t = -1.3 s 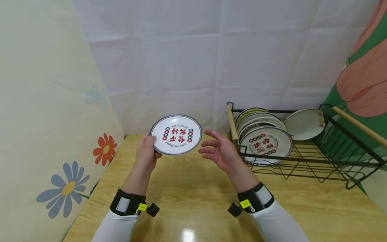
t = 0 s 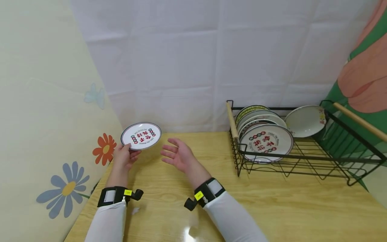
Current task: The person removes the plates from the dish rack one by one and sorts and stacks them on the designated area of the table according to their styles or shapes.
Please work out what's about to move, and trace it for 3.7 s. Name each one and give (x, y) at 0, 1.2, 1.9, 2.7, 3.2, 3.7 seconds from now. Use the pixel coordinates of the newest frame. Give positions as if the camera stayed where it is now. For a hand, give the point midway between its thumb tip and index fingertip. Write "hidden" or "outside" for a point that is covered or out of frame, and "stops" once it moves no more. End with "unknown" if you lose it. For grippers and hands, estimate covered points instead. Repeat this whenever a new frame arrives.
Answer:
small white plate with red characters: (141, 136) (139, 147) stops
left hand: (135, 142) (134, 152) (133, 157) (128, 157) (128, 137) (145, 127)
right hand: (178, 140) (172, 153) (172, 155) (172, 156) (173, 143) (193, 120)

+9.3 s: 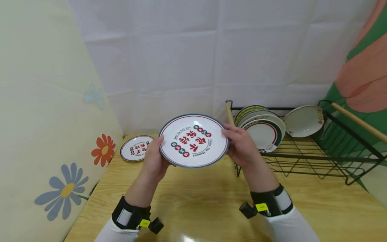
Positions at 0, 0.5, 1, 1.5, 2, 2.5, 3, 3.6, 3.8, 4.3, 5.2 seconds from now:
larger white plate with red characters: (194, 141) (195, 140) (188, 135) (171, 126) (145, 126) (135, 139) (135, 143) (137, 146) (137, 145) stops
left hand: (177, 135) (178, 136) (171, 132) (154, 128) (134, 134) (128, 146) (129, 149) (131, 151) (132, 151) (135, 157) (125, 138)
right hand: (227, 126) (229, 124) (226, 122) (212, 126) (195, 134) (178, 149) (175, 157) (175, 159) (175, 159) (176, 159) (177, 151)

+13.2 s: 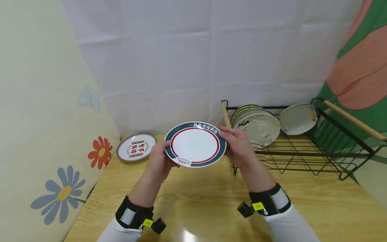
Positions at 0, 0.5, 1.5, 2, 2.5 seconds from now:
plate with teal rim and red ring: (195, 144) (194, 143) (184, 131) (153, 119) (133, 128)
left hand: (183, 140) (181, 139) (173, 131) (146, 124) (130, 134)
right hand: (225, 129) (224, 130) (220, 129) (211, 131) (187, 138)

